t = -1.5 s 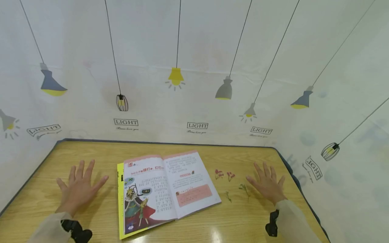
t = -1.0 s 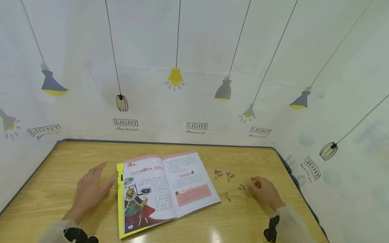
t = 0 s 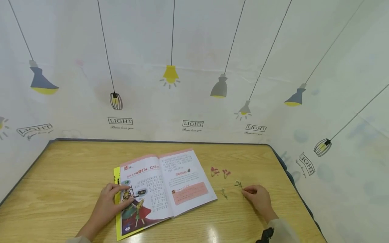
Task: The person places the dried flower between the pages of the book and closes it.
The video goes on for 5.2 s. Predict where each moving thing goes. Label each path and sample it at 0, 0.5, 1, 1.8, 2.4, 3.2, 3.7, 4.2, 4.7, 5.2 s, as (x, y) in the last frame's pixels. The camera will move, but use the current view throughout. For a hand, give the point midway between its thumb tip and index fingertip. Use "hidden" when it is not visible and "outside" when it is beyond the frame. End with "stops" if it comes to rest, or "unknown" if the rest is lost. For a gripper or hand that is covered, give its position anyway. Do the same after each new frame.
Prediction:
branched yellow-green dried flower: (240, 186) (239, 187) (238, 187) (227, 178) (207, 173) (188, 171) (185, 173) stops
right hand: (241, 187) (241, 189) (243, 188) (232, 180) (214, 177) (195, 173) (192, 175) (192, 175) (198, 172) (200, 171)

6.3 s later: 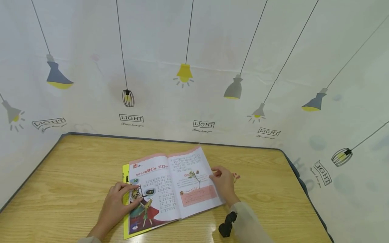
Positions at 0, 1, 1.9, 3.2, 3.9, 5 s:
right hand: (211, 170) (213, 173) (214, 168) (196, 163) (176, 167) (152, 179)

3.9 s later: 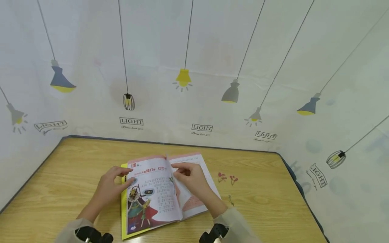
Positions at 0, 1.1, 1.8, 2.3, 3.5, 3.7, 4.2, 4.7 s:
left hand: (137, 172) (148, 154) (141, 165) (138, 172) (137, 178) stops
right hand: (175, 168) (150, 180) (147, 181) (172, 175) (231, 185) (234, 192) (232, 198) (231, 199)

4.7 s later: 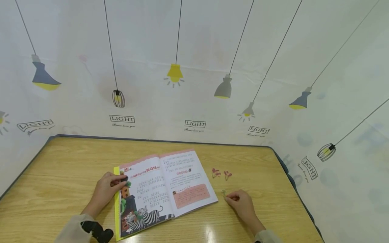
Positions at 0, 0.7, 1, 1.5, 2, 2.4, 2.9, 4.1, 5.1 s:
small green dried sprig: (224, 194) (225, 193) (222, 190) (206, 182) (189, 177) (182, 175) (179, 175) stops
right hand: (225, 195) (225, 194) (222, 190) (208, 183) (192, 178) (186, 177) (185, 178) (203, 175) (205, 175)

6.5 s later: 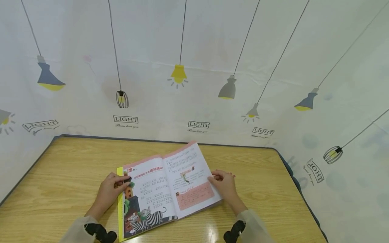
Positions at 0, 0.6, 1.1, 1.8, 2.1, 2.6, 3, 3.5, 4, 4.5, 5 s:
left hand: (134, 176) (134, 176) (134, 176) (134, 170) (135, 162) (140, 151) (147, 150) (144, 159) (139, 164) (137, 172) (137, 175)
right hand: (210, 173) (209, 169) (201, 166) (185, 167) (176, 169) (160, 174) (151, 179) (145, 182) (145, 182) (163, 180) (194, 176)

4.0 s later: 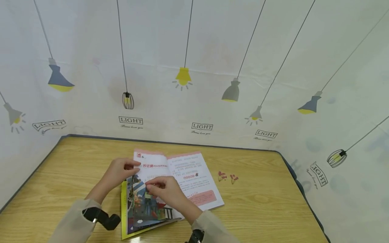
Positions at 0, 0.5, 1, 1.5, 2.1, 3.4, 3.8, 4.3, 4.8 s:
left hand: (143, 164) (141, 172) (141, 175) stops
right hand: (149, 182) (167, 180) (197, 177) (226, 175) (233, 177) stops

